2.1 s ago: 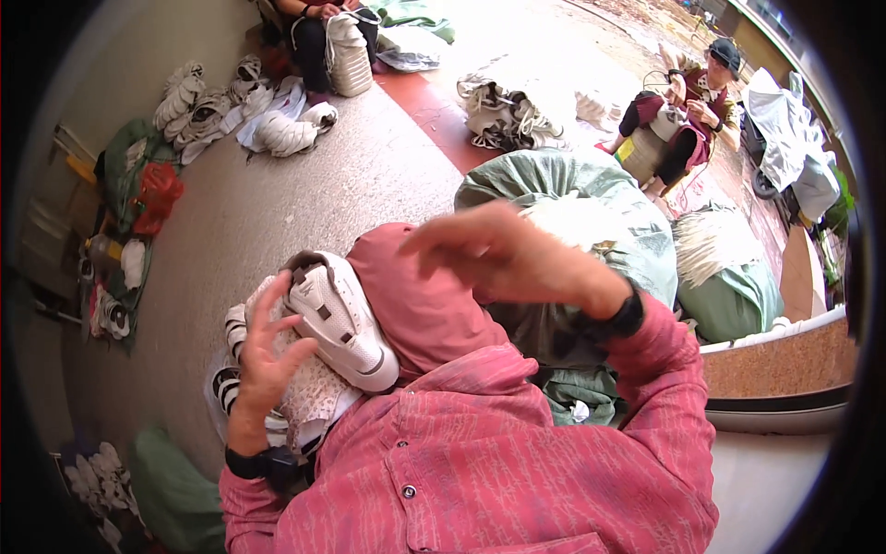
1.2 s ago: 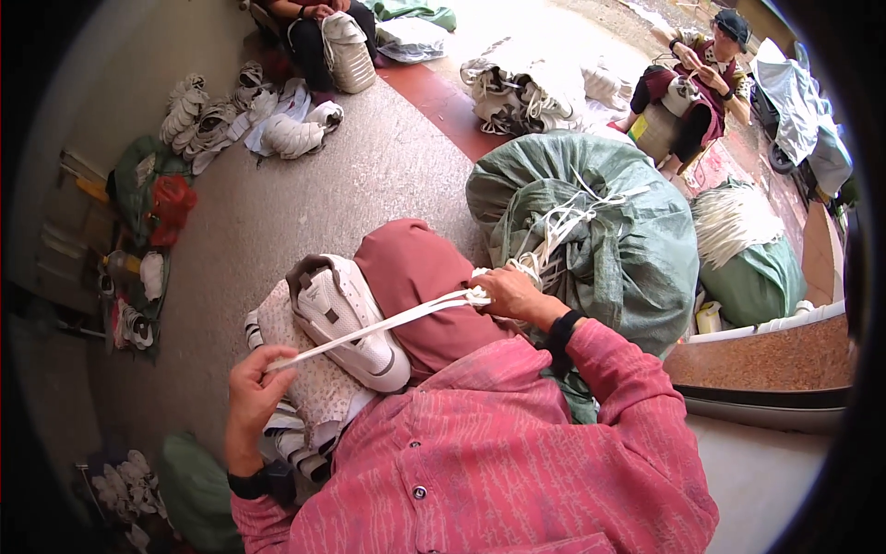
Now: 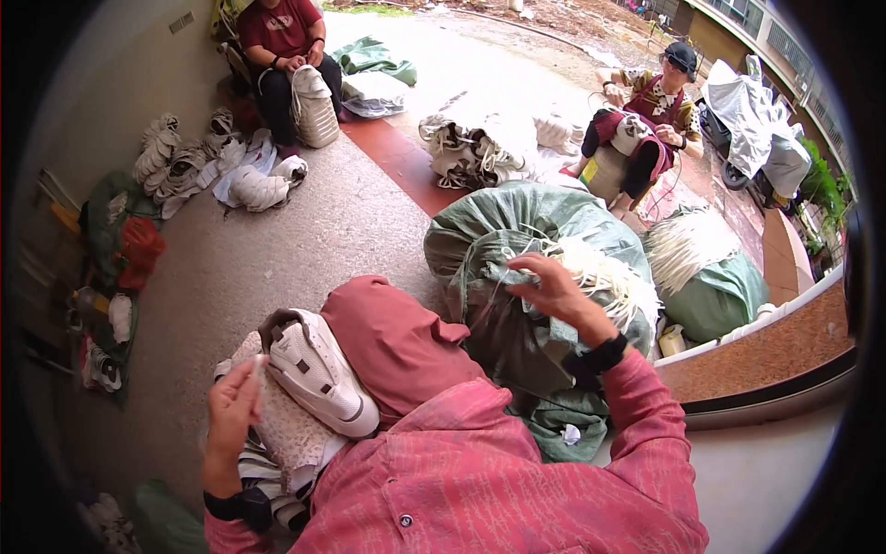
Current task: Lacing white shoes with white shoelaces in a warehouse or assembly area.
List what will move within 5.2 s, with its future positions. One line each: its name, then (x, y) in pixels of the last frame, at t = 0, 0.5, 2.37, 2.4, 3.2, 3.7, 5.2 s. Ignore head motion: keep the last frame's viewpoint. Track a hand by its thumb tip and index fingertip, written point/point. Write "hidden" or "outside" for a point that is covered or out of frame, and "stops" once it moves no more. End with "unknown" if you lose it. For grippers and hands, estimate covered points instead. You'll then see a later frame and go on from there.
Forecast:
single white shoelace: (259, 367) (344, 336) (376, 431) (377, 431) (392, 414) (392, 414) (285, 402)
left hand: (257, 378)/(266, 365) (217, 426)/(230, 440) (304, 328)/(272, 311) (303, 329)/(271, 313) (326, 389)/(321, 380) (330, 387)/(323, 382) (205, 458)/(208, 461)
right hand: (516, 295)/(511, 267) (444, 285)/(439, 300) (294, 322)/(297, 296) (293, 322)/(296, 296) (350, 373)/(344, 368) (347, 372)/(343, 368) (364, 358)/(339, 348)

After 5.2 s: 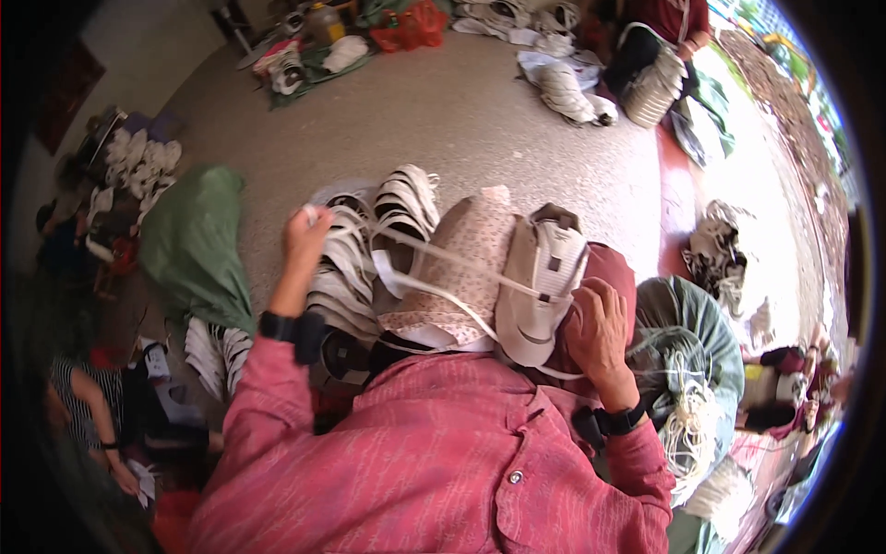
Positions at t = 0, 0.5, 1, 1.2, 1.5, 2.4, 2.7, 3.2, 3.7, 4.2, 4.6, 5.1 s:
single white shoelace: (464, 263) (515, 289) (545, 303) (540, 297) (540, 299) (538, 298) (539, 300) (534, 298) (534, 298) (535, 298) (551, 305) (515, 312)
left hand: (337, 220)/(335, 224) (469, 239)/(451, 220) (492, 293)/(468, 313) (353, 220)/(351, 243) (271, 229)/(279, 225) (193, 208)/(212, 201) (406, 196)/(416, 191) (513, 288)/(522, 287) (510, 291)/(508, 295) (521, 295)/(508, 295) (527, 287)/(521, 275) (513, 303)/(528, 272)
right hand: (580, 319)/(579, 293) (585, 366)/(583, 359) (684, 399)/(672, 394) (748, 431)/(746, 432) (748, 439)/(752, 427) (722, 370)/(718, 363) (637, 296)/(634, 285) (564, 313)/(563, 314) (556, 304)/(555, 312) (562, 313)/(564, 296) (569, 311)/(568, 298) (541, 289)/(539, 285)

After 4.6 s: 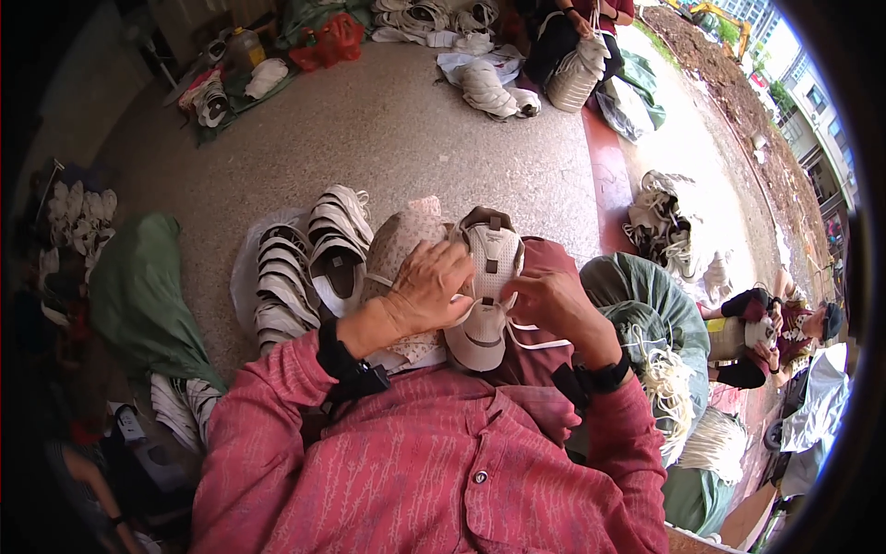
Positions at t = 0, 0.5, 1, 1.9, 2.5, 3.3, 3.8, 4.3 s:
single white shoelace: (496, 305) (460, 319) (459, 318) (462, 317) (461, 319) (498, 313) (498, 315) (487, 307)
left hand: (468, 291)/(461, 281) (457, 310)/(467, 276) (460, 305)/(465, 281) (463, 303)/(453, 289) (460, 298)/(452, 288) (497, 293)/(497, 289) (504, 300)/(502, 288) (496, 272)/(489, 262)
right hand: (515, 308)/(512, 296) (483, 292)/(480, 288) (480, 290)/(476, 284) (478, 293)/(477, 290) (471, 286)/(475, 282) (514, 316)/(513, 286) (512, 312)/(519, 295) (496, 301)/(503, 292)

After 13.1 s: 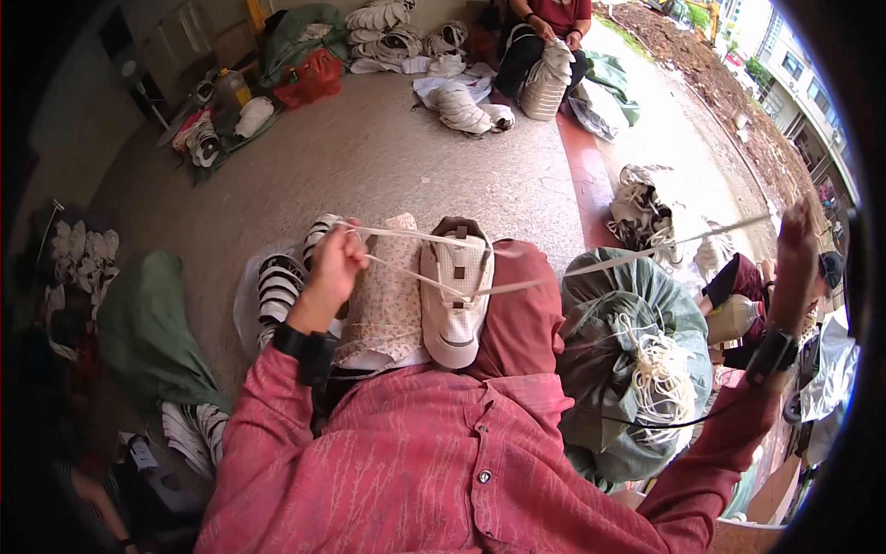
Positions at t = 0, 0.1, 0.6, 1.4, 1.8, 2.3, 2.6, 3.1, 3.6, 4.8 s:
single white shoelace: (473, 295) (469, 296) (464, 299) (482, 311) (481, 316) (443, 261) (444, 286) (463, 296) stops
left hand: (342, 222)/(356, 225) (306, 235)/(320, 238) (420, 275)/(420, 268) (480, 294)/(483, 289) (484, 296)/(481, 290) (258, 89)/(258, 88) (274, 164)/(269, 158) (451, 309)/(451, 299) (461, 303)/(460, 297) (455, 274)/(453, 265)
right hand: (796, 216)/(801, 196) (764, 263)/(762, 262) (509, 295)/(507, 292) (497, 303)/(500, 283) (492, 297)/(497, 283) (481, 273)/(491, 275) (490, 276)/(494, 273) (482, 311)/(487, 304) (492, 299)/(494, 287) (499, 311)/(496, 292)

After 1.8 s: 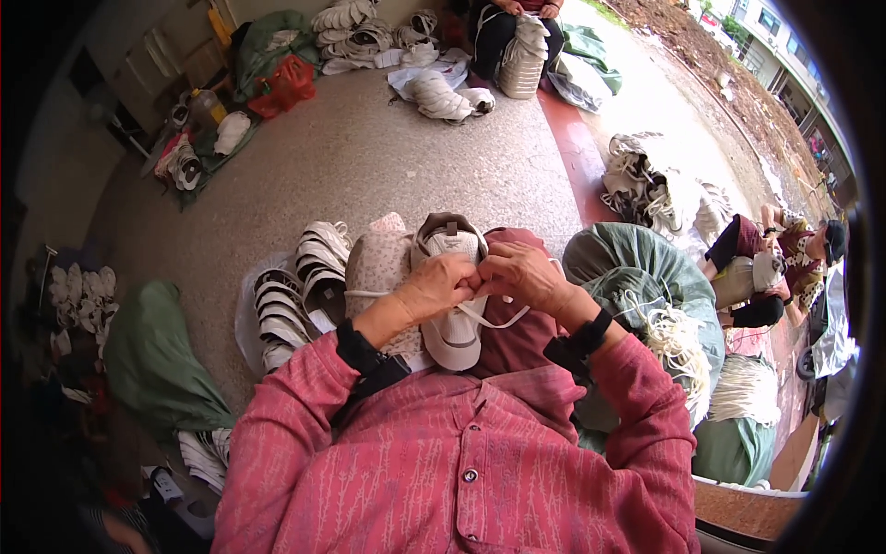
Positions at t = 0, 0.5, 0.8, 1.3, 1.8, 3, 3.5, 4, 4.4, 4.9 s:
single white shoelace: (473, 313) (428, 261) (432, 286) (452, 296) (459, 296) (455, 291) (452, 290) (446, 284) (430, 293) (435, 293)
left hand: (474, 292)/(471, 286) (210, 116)/(209, 116) (239, 190)/(233, 185) (441, 311)/(440, 301) (451, 303)/(449, 297) (440, 274)/(437, 265) (440, 278)/(436, 267) (419, 240)/(410, 230) (412, 315)/(415, 325) (235, 296)/(242, 292)
right hand: (482, 293)/(485, 277) (467, 270)/(478, 270) (477, 271)/(481, 268) (475, 308)/(478, 301) (483, 295)/(483, 282) (492, 305)/(486, 286) (478, 302)/(480, 291) (467, 283)/(472, 273) (457, 276)/(462, 264) (523, 252)/(517, 251)

